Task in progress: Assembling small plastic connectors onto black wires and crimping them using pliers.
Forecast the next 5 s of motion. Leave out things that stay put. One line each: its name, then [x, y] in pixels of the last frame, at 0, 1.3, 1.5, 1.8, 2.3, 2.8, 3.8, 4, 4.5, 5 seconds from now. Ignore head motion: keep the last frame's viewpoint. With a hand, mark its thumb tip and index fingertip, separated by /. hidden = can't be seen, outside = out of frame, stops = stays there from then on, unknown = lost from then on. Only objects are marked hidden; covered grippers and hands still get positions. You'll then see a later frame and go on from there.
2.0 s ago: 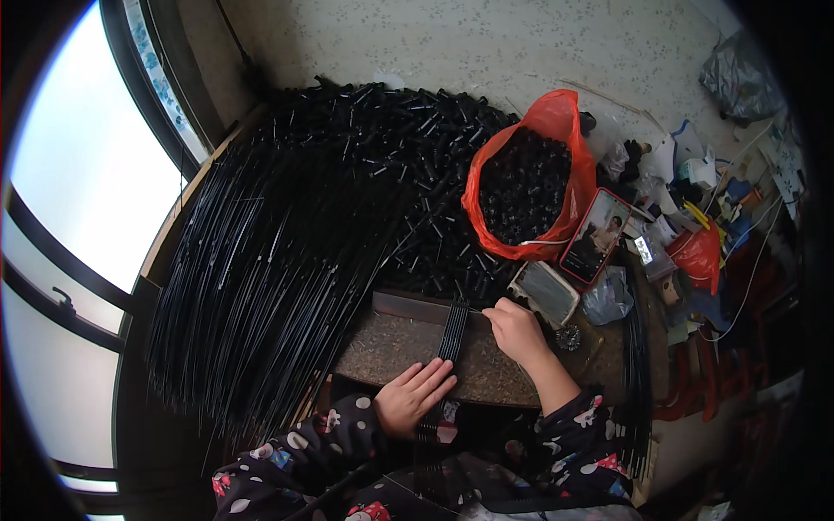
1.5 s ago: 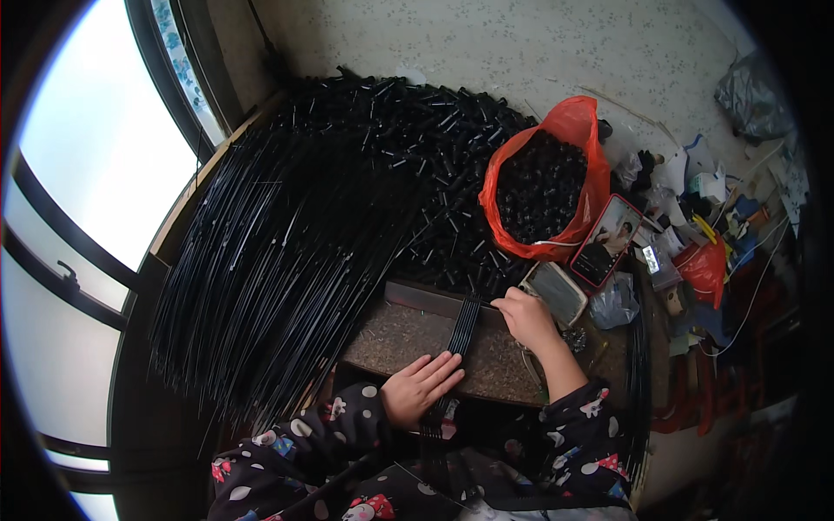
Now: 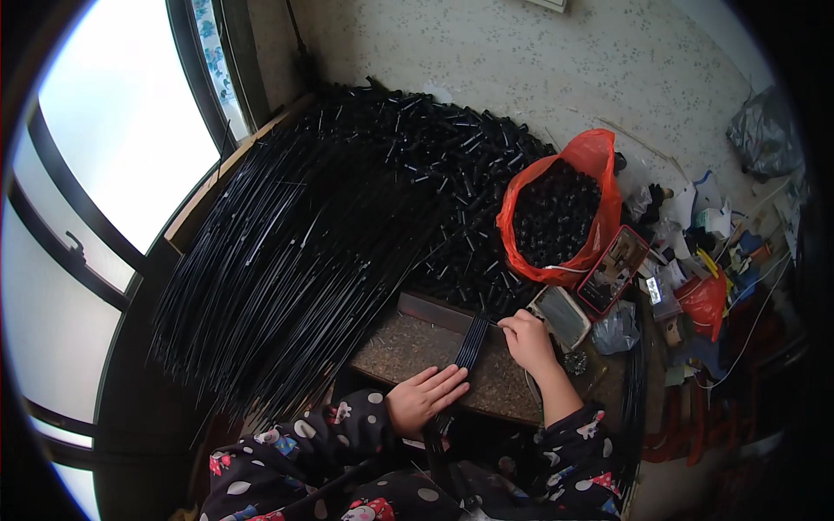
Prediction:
bundle of thin black rods: [465, 358] [463, 358] [464, 357] [466, 357] [466, 357] [463, 365] [462, 366] [465, 367] [464, 375] [504, 393]
thin metal wire: hidden hidden hidden hidden [553, 318] [491, 323] [497, 324] [487, 321] hidden hidden
right hand: [509, 325]/[502, 324] [520, 327]/[512, 321] [518, 331]/[509, 324] [512, 329]/[507, 324] [560, 321]/[563, 317] [509, 329]/[503, 325] [520, 328]/[520, 324] [503, 326]/[499, 319] [481, 461]/[462, 444] [540, 490]/[570, 426]

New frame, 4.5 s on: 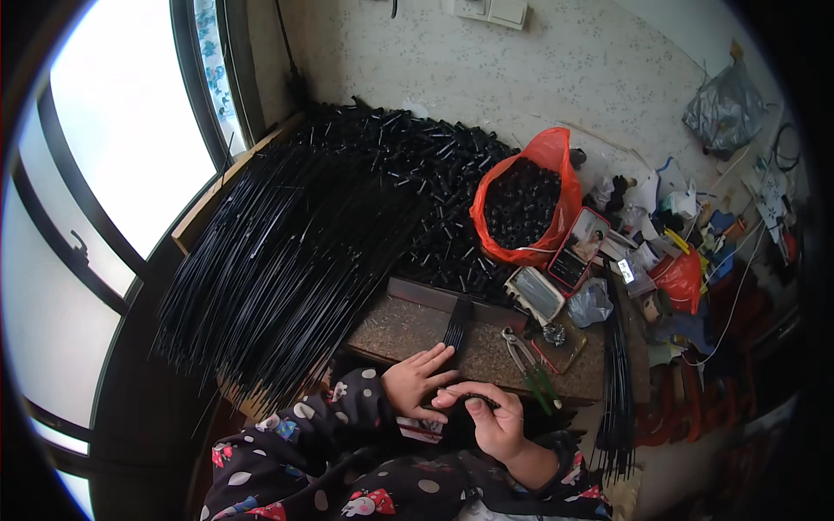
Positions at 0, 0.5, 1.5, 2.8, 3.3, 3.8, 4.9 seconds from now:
bundle of thin black rods: [451, 346] [487, 349] [460, 373] [453, 398] [455, 405] [453, 410] [446, 412]
long black plastic connector: hidden hidden hidden hidden [428, 323] [403, 337] [410, 362]
thin metal wire: hidden hidden hidden [463, 363] [453, 370] [447, 374] [460, 377]
left hand: [443, 418]/[456, 371] [467, 372]/[461, 372] [483, 347]/[489, 343] [452, 237]/[445, 226] [425, 332]/[420, 319] [424, 340]/[420, 339] [433, 374]/[445, 364]
right hand: [471, 399]/[453, 389] [529, 414]/[546, 356] [464, 365]/[453, 362] [459, 369]/[456, 362] [466, 375]/[460, 373] [463, 381]/[458, 377] [459, 384]/[465, 378]

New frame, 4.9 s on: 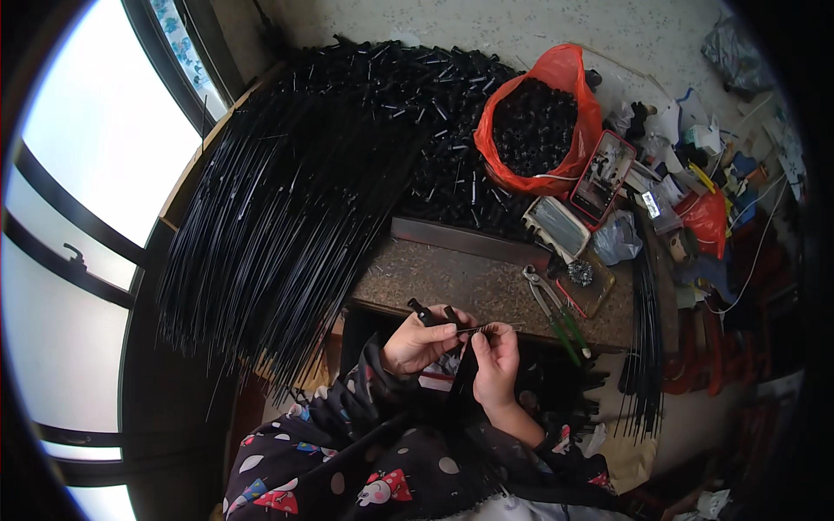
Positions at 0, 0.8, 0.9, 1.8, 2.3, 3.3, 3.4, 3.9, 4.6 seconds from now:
bundle of thin black rods: [467, 367] [462, 368] [462, 367] [460, 365] [460, 363] [453, 378] stops
long black plastic connector: [422, 313] [414, 314] [415, 311] [414, 314] [430, 328] [421, 333] [412, 287] [462, 297] [452, 312]
short black plastic connector: [452, 318] [459, 324] [458, 321] [455, 321] [458, 320] [452, 346] [451, 327] hidden hidden
left hand: [449, 325]/[462, 313] [446, 332]/[452, 318] [444, 333]/[450, 320] [445, 329]/[451, 313] [460, 340]/[456, 317] [443, 353]/[451, 341] [425, 275]/[459, 267] [462, 311]/[476, 291] [457, 322]/[461, 311]
right hand: [479, 335]/[485, 328] [472, 337]/[480, 328] [469, 336]/[477, 327] [466, 336]/[473, 327] [470, 331]/[476, 324] [460, 356]/[448, 352] [457, 344]/[451, 343] [465, 346]/[461, 345] [458, 350]/[454, 347]

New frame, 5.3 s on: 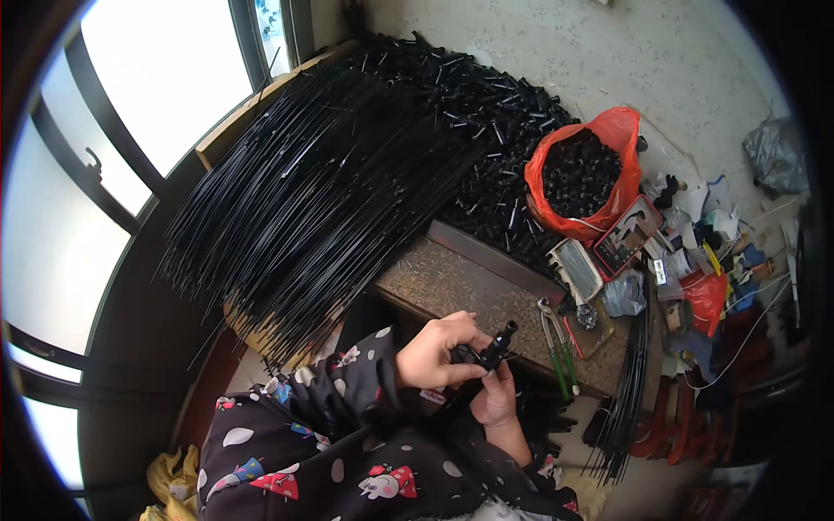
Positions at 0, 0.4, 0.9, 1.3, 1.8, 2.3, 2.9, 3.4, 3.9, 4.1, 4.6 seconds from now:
bundle of thin black rods: [467, 388] [468, 418] [503, 352] [458, 352] [460, 344] [467, 336] [492, 322] [483, 283] [473, 283] [450, 302] [489, 299]
green-handled pliers: [556, 344] [556, 344] [556, 344] [556, 344] [556, 344] [556, 344] [559, 343] [540, 360] [538, 356] [494, 397] [502, 386]
long black plastic connector: [498, 345] [484, 418] [536, 325] [484, 343] [476, 319] [475, 323] [507, 302] [498, 257] [484, 261] [453, 275] [512, 274]
thin metal wire: [496, 379] [500, 399] [495, 383] [490, 369] [480, 351] hidden hidden hidden hidden hidden hidden
left hand: [480, 374]/[488, 351] [456, 420]/[472, 411] [485, 383]/[510, 305] [474, 383]/[478, 357] [467, 369]/[480, 333] [474, 361]/[486, 351] [511, 353]/[516, 334] [508, 374]/[515, 237] [512, 371]/[511, 243] [468, 426]/[526, 275] [499, 404]/[531, 297]
right hand: [489, 370]/[481, 344] [456, 417]/[449, 401] [510, 352]/[518, 338] [468, 370]/[479, 357] [462, 354]/[477, 347] [470, 353]/[496, 325] [551, 388]/[566, 359] [535, 420]/[554, 419] [555, 418]/[567, 412] [543, 433]/[502, 441] [504, 455]/[483, 450]

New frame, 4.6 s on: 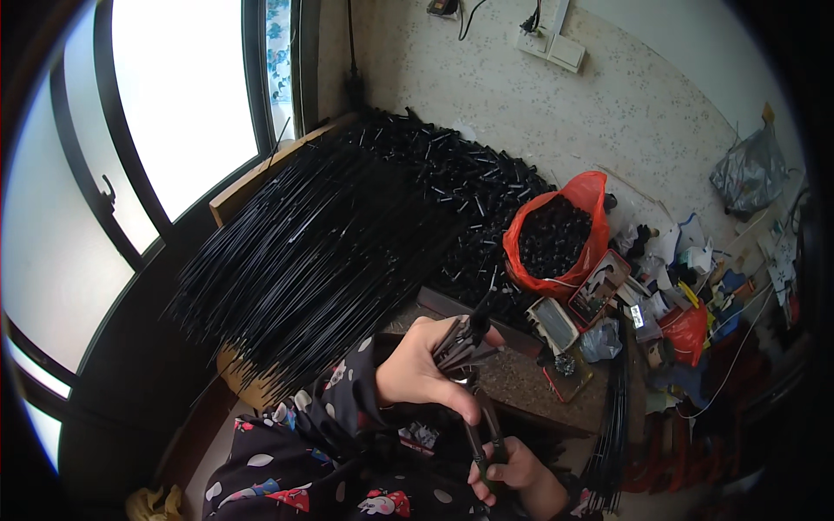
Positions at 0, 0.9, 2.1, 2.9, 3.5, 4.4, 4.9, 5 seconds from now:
bundle of thin black rods: [461, 344] [459, 338] [429, 335] [420, 328] [439, 332] [431, 340] [442, 343] [448, 338]
green-handled pliers: [481, 419] [477, 418] [472, 399] [499, 383] [469, 421] stops
long black plastic connector: [478, 324] [473, 319] [432, 314] [427, 311] [450, 322] [444, 329] [461, 334] [468, 331]
left hand: [474, 422]/[495, 341] [469, 410]/[486, 333] [481, 380]/[476, 339] [436, 365]/[436, 340] [452, 357]/[456, 334] [456, 405]/[455, 346] [459, 413]/[473, 340] [466, 410]/[475, 342]
right hand: [488, 477]/[469, 476] [480, 466]/[459, 462] [458, 431]/[468, 416] [524, 422]/[532, 413] [503, 446]/[471, 446] [474, 466]/[457, 460] [486, 464]/[465, 470] [457, 474]/[451, 462]

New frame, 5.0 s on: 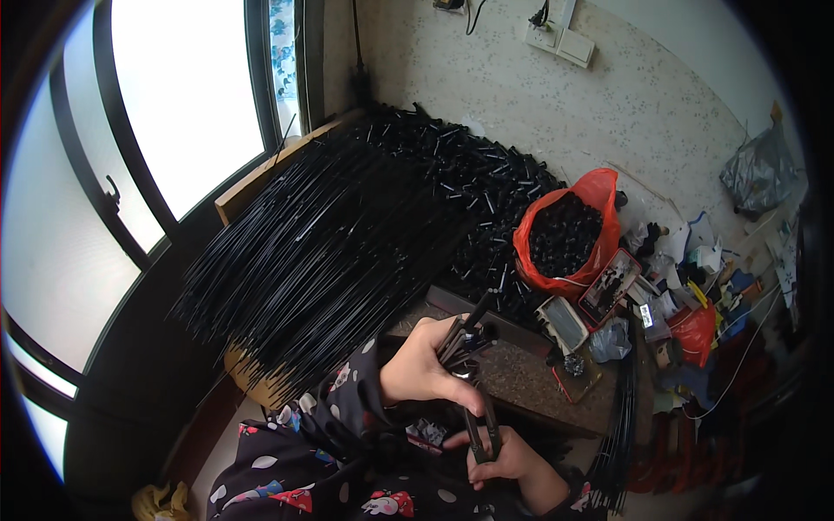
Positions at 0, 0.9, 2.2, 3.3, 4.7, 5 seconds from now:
bundle of thin black rods: [461, 341] [479, 350] [505, 379] [509, 391] [463, 354] [467, 360]
green-handled pliers: [480, 417] [479, 420] [607, 342] [595, 400] [499, 411] [499, 413]
long black plastic connector: [482, 335] [487, 332] [514, 375] [523, 378] [474, 341] [476, 349]
left hand: [478, 415]/[488, 345] [515, 386]/[501, 364] [526, 412]/[533, 373] [530, 441]/[544, 369] [513, 389]/[497, 359] [509, 385]/[497, 358]
right hand: [466, 476]/[461, 464] [456, 451]/[451, 445] [561, 364]/[568, 361] [505, 412]/[539, 391] [495, 436]/[504, 403] [493, 436]/[495, 408]

